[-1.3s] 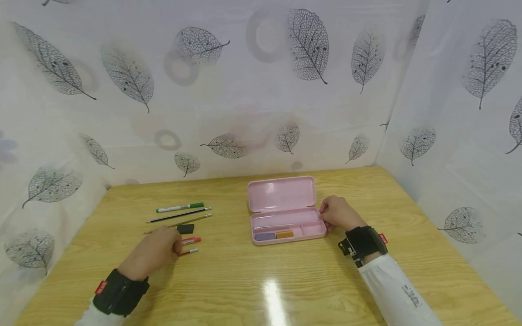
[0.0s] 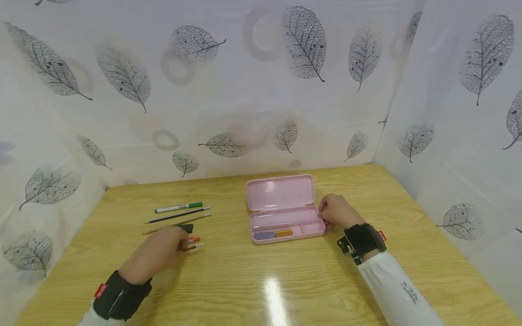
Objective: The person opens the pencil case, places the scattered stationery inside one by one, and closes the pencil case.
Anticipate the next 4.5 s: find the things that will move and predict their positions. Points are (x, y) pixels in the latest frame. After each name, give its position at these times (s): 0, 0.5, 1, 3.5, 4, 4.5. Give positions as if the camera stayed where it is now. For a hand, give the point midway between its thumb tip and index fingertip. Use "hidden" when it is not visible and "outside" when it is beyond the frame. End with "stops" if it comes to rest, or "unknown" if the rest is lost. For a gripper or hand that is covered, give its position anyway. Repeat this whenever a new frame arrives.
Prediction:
red pencil with eraser tip: (189, 248) (201, 232) (242, 207) (304, 213) (303, 215) (300, 218)
left hand: (184, 252) (196, 238) (237, 211) (299, 214) stops

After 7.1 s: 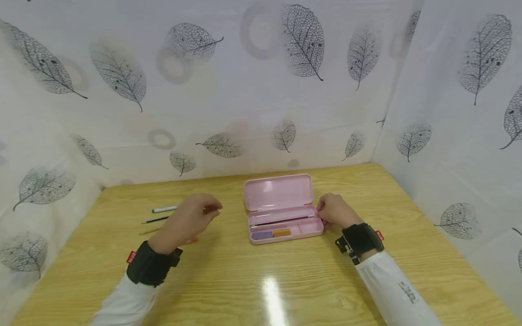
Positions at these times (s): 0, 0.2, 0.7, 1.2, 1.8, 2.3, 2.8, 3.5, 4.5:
red capped pen: (191, 241) (191, 241) (191, 241) (191, 241) (191, 241) (195, 263) (198, 262) (201, 260) (237, 245)
left hand: (220, 213) (208, 214) (189, 231) (180, 246) (180, 250) (178, 250) (180, 252) (183, 250) (211, 230)

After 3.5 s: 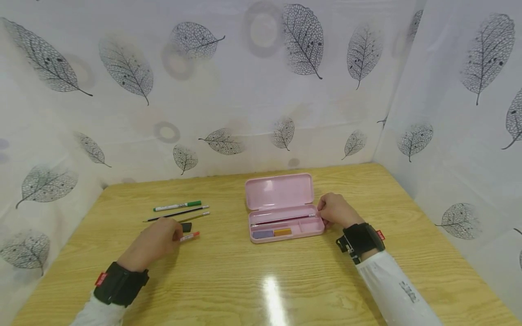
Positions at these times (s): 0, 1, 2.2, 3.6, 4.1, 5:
red capped pen: (184, 238) (213, 220) (290, 194) (302, 208) (300, 212) (291, 215)
left hand: (181, 243) (209, 224) (283, 196) (292, 209) (292, 212) unknown

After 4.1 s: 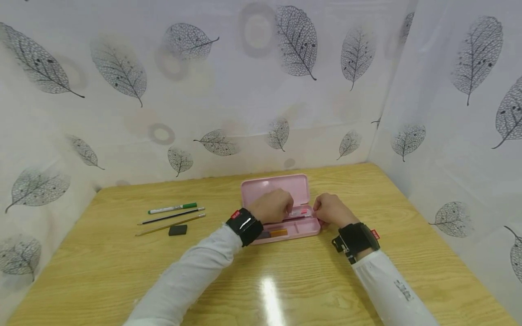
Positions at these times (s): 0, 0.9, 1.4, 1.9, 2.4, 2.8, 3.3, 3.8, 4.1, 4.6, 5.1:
red capped pen: (294, 213) (282, 216) (275, 218) stops

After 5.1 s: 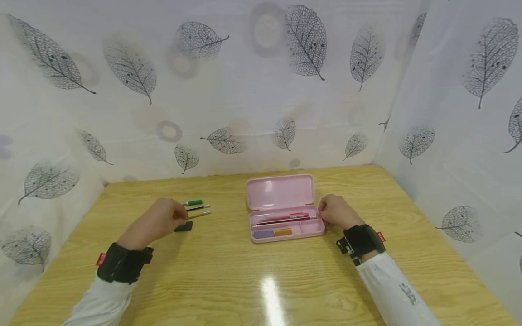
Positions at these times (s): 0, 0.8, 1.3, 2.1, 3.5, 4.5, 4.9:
black eraser: (184, 226) (187, 226) (187, 225) (188, 225) (189, 227) (210, 207) (233, 195)
left hand: (186, 221) (190, 227) (190, 228) (190, 229) (191, 233) (214, 211) (237, 199)

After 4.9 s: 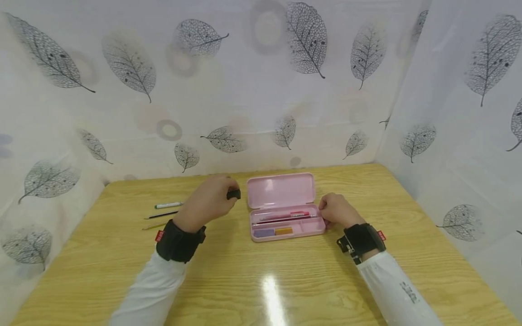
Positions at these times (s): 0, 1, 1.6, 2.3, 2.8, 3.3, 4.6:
black eraser: (233, 194) (296, 201) (317, 218) (319, 226) (313, 226) stops
left hand: (237, 198) (297, 206) (315, 220) (316, 221) (309, 220) (287, 214) (193, 201)

